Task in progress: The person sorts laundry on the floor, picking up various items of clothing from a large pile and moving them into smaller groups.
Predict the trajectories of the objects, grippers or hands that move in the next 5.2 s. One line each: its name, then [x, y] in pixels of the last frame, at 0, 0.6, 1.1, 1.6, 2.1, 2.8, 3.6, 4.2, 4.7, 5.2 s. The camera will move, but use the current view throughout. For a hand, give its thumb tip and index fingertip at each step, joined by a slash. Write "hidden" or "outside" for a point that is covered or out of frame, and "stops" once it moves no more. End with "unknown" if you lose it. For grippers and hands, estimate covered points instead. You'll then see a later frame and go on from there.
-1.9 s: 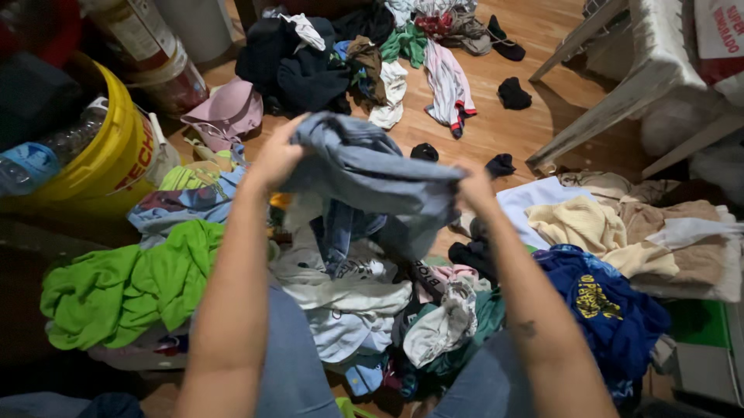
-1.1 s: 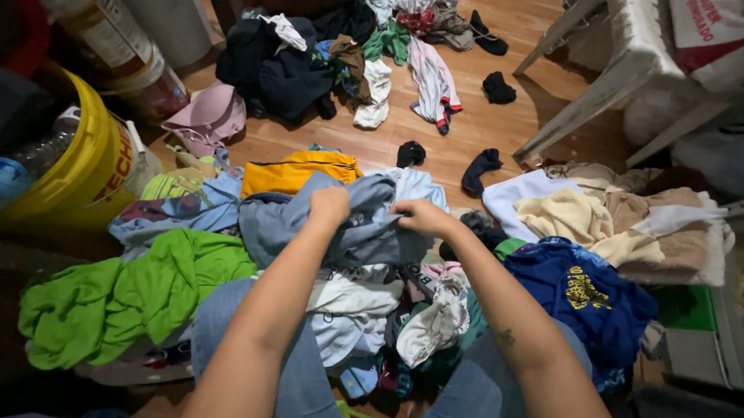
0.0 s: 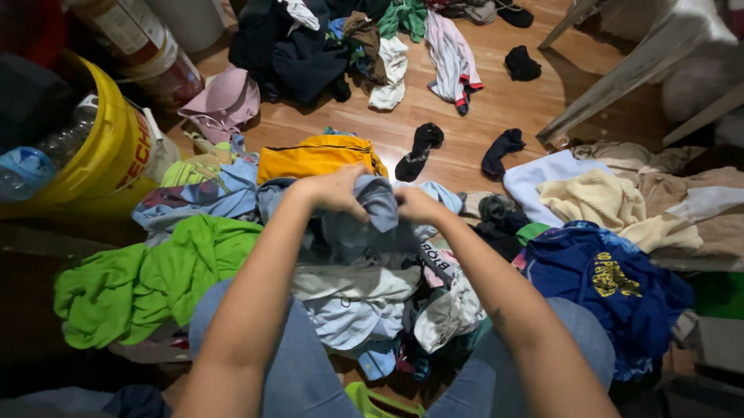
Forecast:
blue-grey jeans: [349, 218] [382, 165] [358, 125] [358, 124] [319, 116] [295, 113] [316, 177] [116, 161] outside outside
light blue underwear: [436, 200] [449, 204] [461, 207] [507, 180] [453, 253] [475, 282] [441, 338] hidden hidden hidden
left hand: [365, 219]/[370, 171] [365, 134]/[366, 114] [317, 105]/[318, 91] [316, 100]/[323, 87] [253, 90]/[271, 69] [240, 92]/[242, 72] [287, 205]/[260, 154] [24, 202]/[2, 185] outside outside
right hand: [392, 213]/[384, 201] [418, 204]/[413, 186] [481, 197]/[477, 190] [556, 189]/[540, 182] [487, 269]/[485, 273] [478, 281]/[469, 270] [320, 132]/[301, 117] [171, 228]/[154, 184] outside [28, 388]/[26, 358]

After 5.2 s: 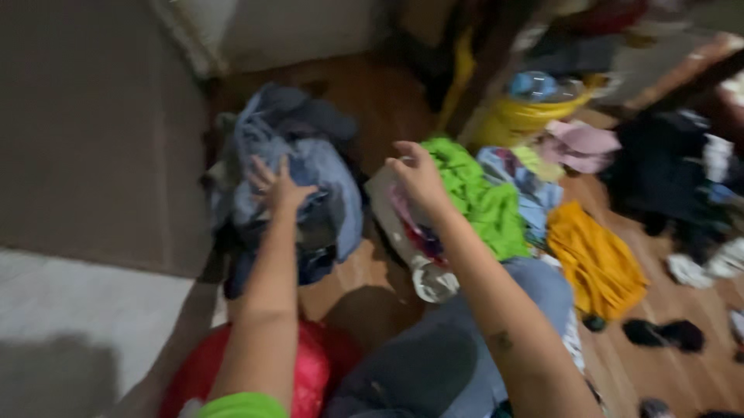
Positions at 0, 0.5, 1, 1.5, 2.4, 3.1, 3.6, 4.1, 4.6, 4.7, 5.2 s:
dark navy garment: [657, 168] [657, 168] [657, 168] [657, 168] [657, 168] [657, 168] [612, 179] [623, 254] [623, 269] stops
black bra: hidden hidden hidden hidden [670, 142] [670, 142] [670, 142] [636, 223] [649, 247] stops
small white cloth: [717, 157] [717, 157] [717, 157] [717, 157] [717, 157] [717, 157] [717, 157] [654, 268] [671, 286] stops
brown garment: [735, 221] [735, 221] [735, 221] [735, 221] [735, 221] [735, 221] [706, 222] hidden hidden hidden hidden
black garment: [743, 197] [743, 197] [743, 197] [743, 197] [743, 197] [743, 197] [743, 197] outside [728, 269] [732, 269] [728, 279]
green garment: outside outside outside outside outside outside outside [707, 304] [726, 335] stops
left hand: [318, 190]/[282, 156] [536, 149]/[541, 137] [632, 308]/[640, 293] [590, 315]/[598, 286] [616, 261]/[611, 228] [647, 183]/[651, 142] [592, 202]/[597, 177] [593, 286]/[594, 279] [626, 203]/[620, 201] [641, 175]/[649, 152] [599, 212]/[592, 201]
right hand: [390, 160]/[399, 143] [588, 165]/[586, 154] [672, 357]/[670, 352] [605, 354]/[606, 352] [662, 292]/[665, 291] [650, 229]/[685, 220] [621, 249]/[636, 234] [693, 281]/[692, 281] [654, 269]/[666, 264] [656, 269]/[669, 264] [650, 275]/[664, 271]

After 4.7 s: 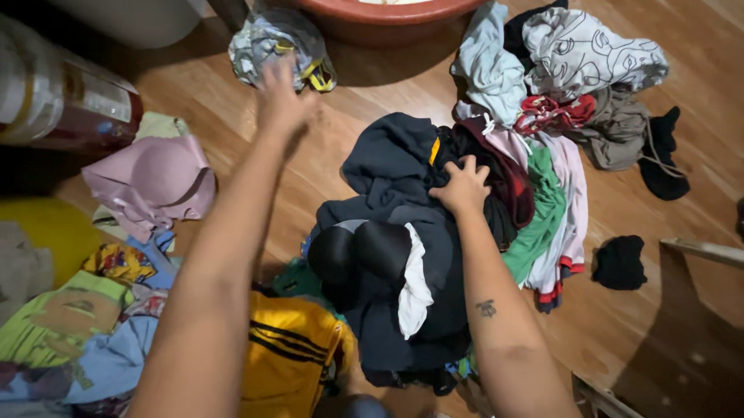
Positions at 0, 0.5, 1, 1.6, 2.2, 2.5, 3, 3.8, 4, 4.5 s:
dark navy garment: [395, 232] [395, 232] [404, 295] [436, 359] [425, 385] stops
black bra: [358, 250] [358, 250] [373, 272] [385, 271] stops
small white cloth: [414, 284] [414, 284] [416, 311] [449, 295] [472, 282] stops
black garment: [479, 180] [487, 190] [500, 229] [523, 369] [545, 372] [545, 372] hidden hidden hidden hidden
pink and grey garment with red trim: [565, 221] [565, 221] [565, 221] [565, 221] [565, 221] [565, 221] [589, 242] [583, 377] [592, 375] [592, 375]
grey underwear with yellow trim: [293, 52] [356, 117] [412, 193] [527, 251] [522, 244] [514, 253] [513, 249] hidden hidden hidden
white garment with small colorful print: hidden [293, 89] [358, 157] [444, 204] stops
bunched black sock: [620, 262] [620, 262] [620, 262] [620, 262] [663, 245] [668, 93] [563, 137] [501, 336] [483, 309] [587, 210]
white garment with line-drawn faces: [593, 55] [593, 55] [593, 55] [593, 55] [593, 55] [593, 55] [585, 103] [533, 291] [536, 276] [525, 298]
red patterned shorts: [556, 113] [556, 113] [556, 113] [556, 113] [556, 113] [556, 113] [524, 169] [467, 386] [488, 405] [488, 405]
taupe drawstring shorts: [613, 130] [613, 130] [613, 130] [613, 130] [613, 130] [613, 130] [615, 179] [574, 337] [601, 317] [601, 317]
pale mauve garment: hidden hidden hidden [517, 153] [517, 153] [517, 153] [502, 157] [433, 319] [418, 315] [418, 315]
left hand: [313, 98]/[290, 56] [347, 144]/[334, 130] [405, 226]/[401, 207] [515, 298]/[518, 255] [495, 274]/[494, 256] [488, 279]/[486, 262] [492, 275]/[491, 258] [413, 212]/[415, 203] [524, 236]/[530, 229] [503, 270]/[508, 257]
right hand: [431, 195]/[443, 170] [433, 205]/[444, 183] [455, 225]/[464, 216] [480, 327]/[492, 290] [639, 243]/[668, 247] [635, 102]/[664, 85] [534, 163]/[570, 124] [469, 357]/[497, 302] [452, 326]/[474, 296] [559, 213]/[578, 205]

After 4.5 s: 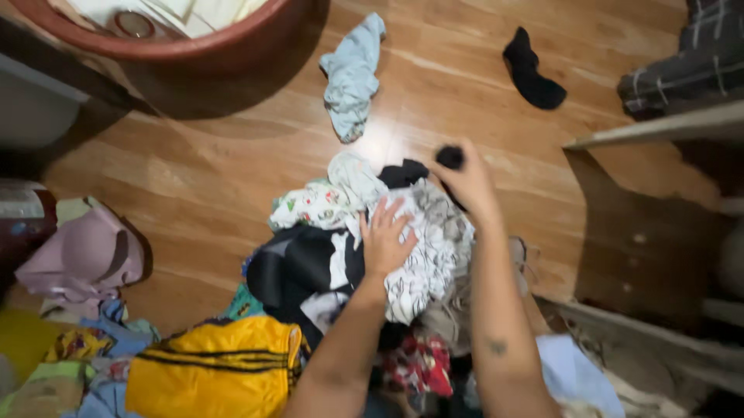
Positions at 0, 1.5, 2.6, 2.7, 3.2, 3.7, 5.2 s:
bunched black sock: [450, 159] [473, 260] [457, 270] [456, 264] outside stops
black ankle sock: [531, 72] [485, 206] [465, 269] [447, 287] stops
white garment with line-drawn faces: [416, 255] [386, 275] stops
pale blue small shirt: [353, 78] [440, 228] [424, 281] [420, 274] outside outside outside
left hand: [412, 235]/[412, 222] [401, 235]/[404, 219] [392, 327]/[386, 295] [370, 342]/[365, 315] outside/[272, 411] [276, 378]/[284, 364] outside
right hand: [433, 169]/[450, 155] [451, 270]/[474, 240] [436, 314]/[449, 286] [434, 300]/[439, 280] outside/[397, 417] [354, 365]/[348, 357] outside

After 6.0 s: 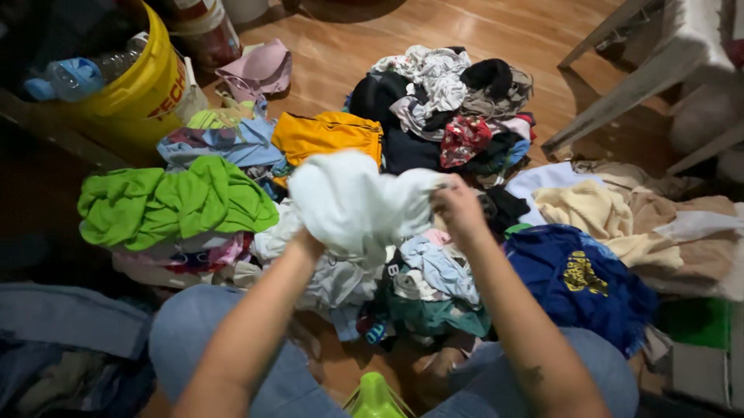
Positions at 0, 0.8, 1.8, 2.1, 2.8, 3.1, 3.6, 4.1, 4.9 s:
red patterned shorts: [465, 140] [465, 140] [465, 140] [456, 146] [401, 131] [374, 217] [344, 216] [327, 203] [168, 141]
pale blue small shirt: [360, 207] [352, 197] [318, 257] [308, 241] stops
left hand: [343, 173]/[375, 179] [270, 158]/[312, 156] [314, 246]/[303, 222] [320, 234]/[314, 213] [341, 222]/[335, 203] [368, 193]/[372, 188] [328, 170]/[340, 167] [270, 165]/[256, 157] [256, 180]/[261, 172]
right hand: [437, 193]/[437, 185] [466, 173]/[453, 172] [360, 264]/[353, 259] [439, 169]/[448, 158] [444, 155]/[438, 148] [407, 175]/[401, 165] [386, 244]/[371, 230] [396, 176]/[390, 177] [268, 131]/[263, 123]

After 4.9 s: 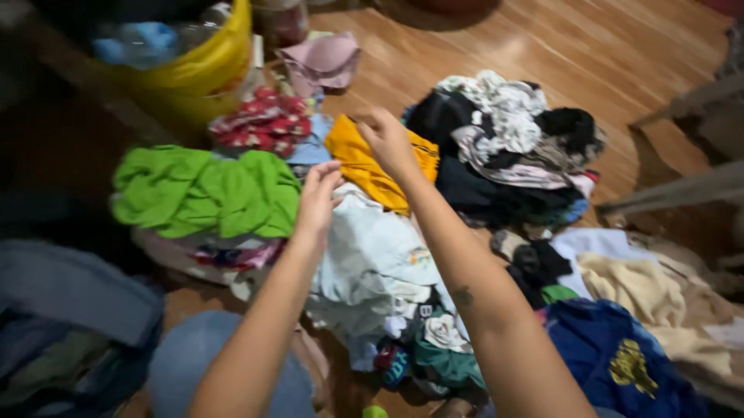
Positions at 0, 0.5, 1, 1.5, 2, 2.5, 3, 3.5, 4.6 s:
white garment with line-drawn faces: [511, 116] [511, 116] [512, 125] [528, 114] [595, 174] [517, 229] [573, 314] [448, 246] [370, 254]
pale mauve garment: [494, 163] [494, 163] [471, 161] [486, 157] [476, 228] [463, 279] [484, 306] [526, 290] [545, 349]
left hand: [334, 173]/[338, 166] [355, 214]/[359, 209] [366, 217]/[368, 212] [373, 224]/[374, 217] [438, 238]/[425, 182] [424, 155]/[420, 148] [447, 259]/[441, 244] [376, 176]/[367, 175] [329, 167]/[330, 162]
right hand: [361, 128]/[359, 118] [506, 190]/[508, 183] [488, 178]/[494, 169] [505, 163]/[502, 159] [486, 227]/[458, 213] [467, 249]/[464, 224] [470, 238]/[463, 236] [600, 262]/[585, 264] [444, 259]/[444, 259]

